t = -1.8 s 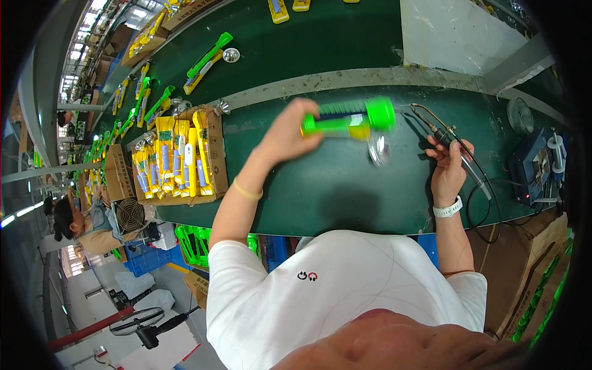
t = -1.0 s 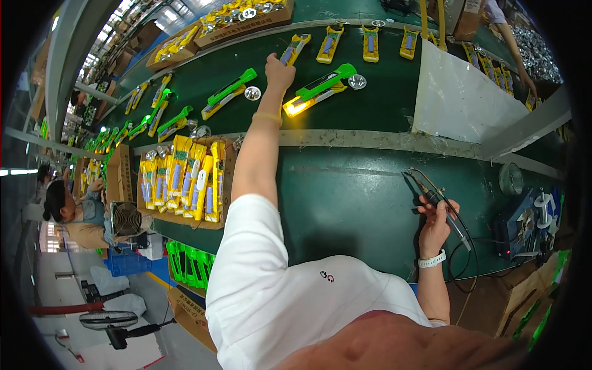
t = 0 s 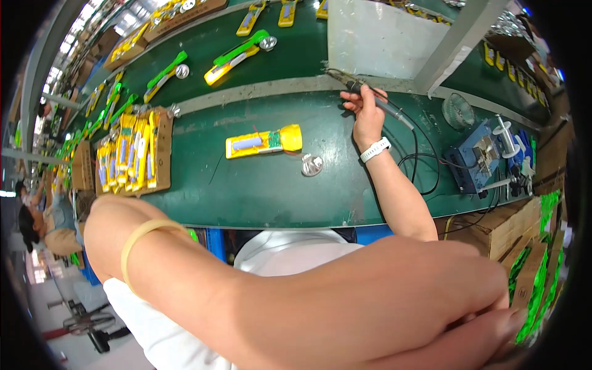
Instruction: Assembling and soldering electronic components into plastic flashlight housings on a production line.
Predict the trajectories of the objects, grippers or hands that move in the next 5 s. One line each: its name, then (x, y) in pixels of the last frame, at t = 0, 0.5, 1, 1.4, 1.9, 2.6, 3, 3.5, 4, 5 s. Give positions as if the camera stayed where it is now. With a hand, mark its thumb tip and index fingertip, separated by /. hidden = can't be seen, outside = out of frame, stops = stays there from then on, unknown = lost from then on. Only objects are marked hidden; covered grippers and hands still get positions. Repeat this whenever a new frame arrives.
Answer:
soldering iron: (375, 98) (371, 91) (377, 88) (377, 91) (379, 94) (383, 82) (380, 82) (379, 81) (373, 82) (468, 112)
shallow cardboard box: (141, 258) (141, 258) (141, 258) (141, 258) (141, 258) (141, 258) (162, 252) (161, 250) (136, 278) (239, 50)
pile of green flashlight housings: (192, 235) (192, 235) (192, 235) (192, 235) (192, 235) (192, 235) (136, 261) (143, 256) (117, 289) (260, 49)
right hand: (367, 88)/(369, 91) (371, 86)/(365, 89) (386, 91)/(374, 93) (388, 92)/(376, 96) (389, 93)/(376, 97) (395, 83)/(380, 89) (393, 82)/(381, 88) (391, 82)/(380, 86) (386, 85)/(376, 87) (474, 121)/(459, 100)

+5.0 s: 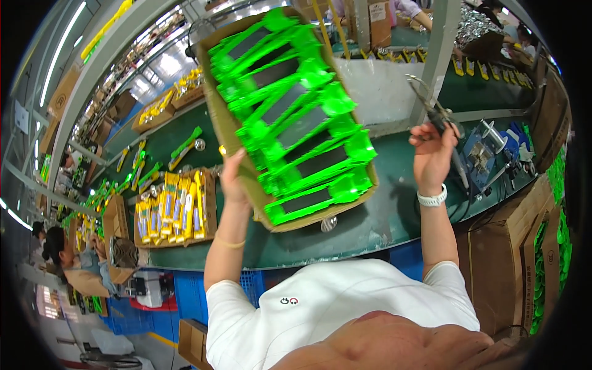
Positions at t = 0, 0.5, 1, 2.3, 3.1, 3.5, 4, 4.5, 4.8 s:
soldering iron: (444, 128) (490, 118) (493, 120) (427, 48) (456, 63) (476, 76) (458, 165) (450, 161) (460, 165)
shallow cardboard box: (285, 120) (375, 59) (349, 27) (112, 202) (210, 355) (182, 331) stops
pile of green flashlight housings: (291, 118) (386, 101) (385, 134) stops
green flashlight housing with solar panel: hidden hidden hidden hidden hidden (368, 87) (373, 72) (359, 70) (358, 72)
left hand: (238, 153)/(248, 139) (347, 107)/(323, 77) (350, 92)/(312, 62) (104, 269)/(99, 252) outside (307, 199)/(300, 159) (363, 91)/(367, 73) (351, 68)/(337, 52) (423, 156)/(430, 124)
right hand: (450, 132)/(435, 121) (494, 151)/(484, 114) (496, 141)/(498, 122) (410, 38)/(417, 36) unknown

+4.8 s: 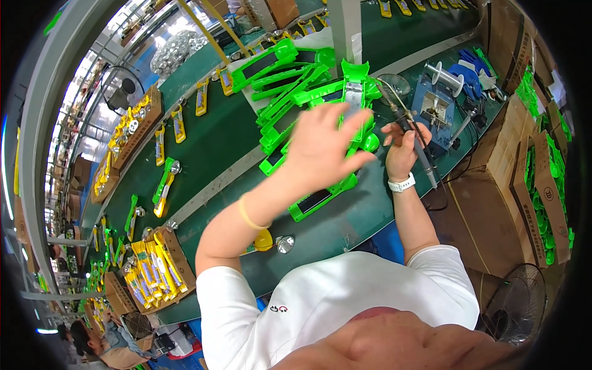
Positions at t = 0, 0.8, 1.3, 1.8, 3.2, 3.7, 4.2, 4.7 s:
soldering iron: (413, 132) (392, 135) (309, 210) (314, 212) (300, 224) stops
yellow flashlight housing with battery: (256, 242) (256, 242) (247, 252) (252, 242) stops
green flashlight housing with solar panel: hidden (226, 222) (239, 227) stops
left hand: (360, 145)/(356, 105) (220, 240)/(220, 233) (242, 268)/(227, 244) (245, 249)/(237, 236) (250, 249)/(248, 247) (250, 250)/(246, 247) (248, 259)/(244, 253) (250, 255)/(250, 248)
right hand: (411, 133)/(412, 123) (403, 147)/(398, 133) (298, 213)/(304, 200) (302, 215)/(308, 206) (291, 228)/(298, 217) stops

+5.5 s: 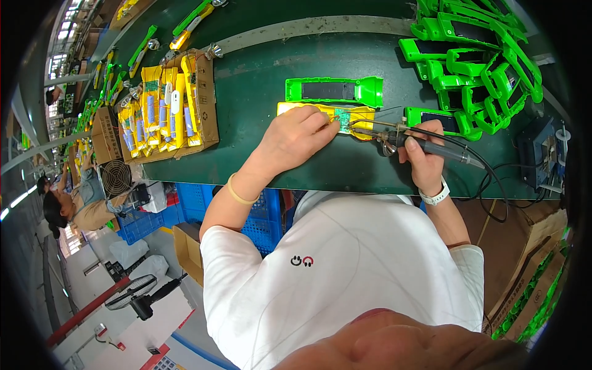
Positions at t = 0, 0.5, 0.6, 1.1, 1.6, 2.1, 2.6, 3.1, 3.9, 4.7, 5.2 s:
soldering iron: (416, 143) (426, 139) (438, 140) (454, 138) (445, 134) (426, 122) (441, 117) (413, 113) (432, 126) (395, 122) (454, 150)
yellow flashlight housing with battery: (331, 119) (332, 120) (332, 119) (335, 120) (318, 121) (325, 132) stops
green flashlight housing with solar panel: (333, 91) (333, 91) (333, 91) (333, 91) (340, 98) (340, 104) (340, 103) (343, 110) (350, 112) stops
left hand: (324, 133)/(333, 126) (322, 133)/(332, 126) (323, 133)/(332, 126) (356, 110)/(357, 99) (344, 104)/(343, 101) (345, 109)/(345, 107) (346, 107)/(344, 105) (344, 118)/(342, 116) (308, 108)/(309, 107) stops
right hand: (407, 141)/(417, 135) (421, 136)/(430, 129) (432, 136)/(439, 128) (457, 140)/(457, 132) (444, 131)/(446, 127) (411, 120)/(424, 113) (425, 114)/(436, 109) (393, 106)/(400, 101) (413, 119)/(427, 110) (380, 119)/(392, 112) (447, 146)/(454, 133)

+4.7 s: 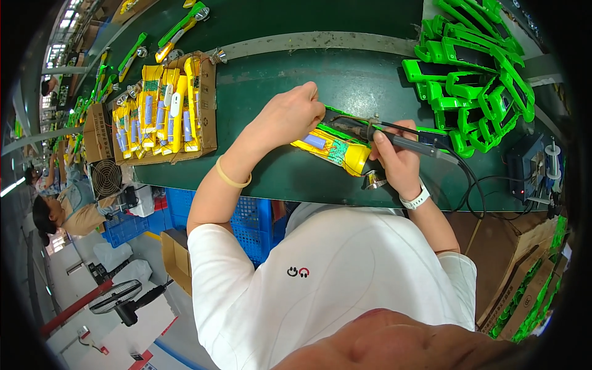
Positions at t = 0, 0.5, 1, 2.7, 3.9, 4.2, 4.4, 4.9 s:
soldering iron: (394, 140) (448, 167) (392, 139) (432, 165) (453, 166) (458, 170) (466, 176) (453, 164)
yellow flashlight housing with battery: (328, 148) (328, 148) (328, 148) (328, 148) (307, 46) (299, 3) (268, 10) (268, 10)
green flashlight housing with solar panel: (347, 125) (347, 125) (347, 125) (347, 125) (316, 32) outside outside outside
green flashlight housing with solar panel: (430, 139) (430, 139) (430, 139) (430, 139) (430, 139) (430, 139) (430, 139) (347, 105)
right hand: (380, 136)/(392, 129) (442, 164)/(449, 151) (374, 133)/(384, 129) (425, 158)/(429, 153) (457, 168)/(456, 155) (463, 175)/(462, 160) (471, 184)/(472, 165) (448, 168)/(452, 148)

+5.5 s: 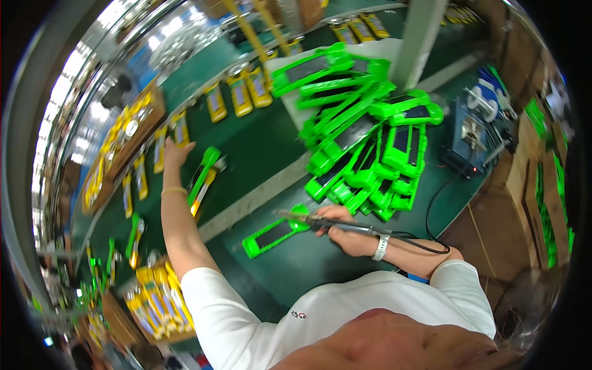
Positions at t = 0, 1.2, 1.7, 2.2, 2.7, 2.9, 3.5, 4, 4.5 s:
soldering iron: (335, 225) (385, 221) (368, 246) (364, 252) (365, 249) (366, 248) (371, 245) (369, 247) (379, 242)
yellow flashlight housing with battery: (180, 129) (297, 265) stops
left hand: (194, 144)/(169, 136) (282, 277)/(274, 258) (299, 270)/(298, 267) (296, 270)/(294, 269) (297, 271)/(295, 268) (297, 272)/(294, 269) (296, 274)/(295, 270) (297, 278)/(301, 272) (296, 277)/(301, 271)
right hand: (327, 234)/(324, 218) (380, 227)/(377, 211) (356, 250)/(362, 239) (347, 257)/(356, 247) (354, 252)/(360, 242) (354, 251)/(361, 241) (358, 249)/(363, 239) (352, 253)/(360, 243) (368, 243)/(372, 232)

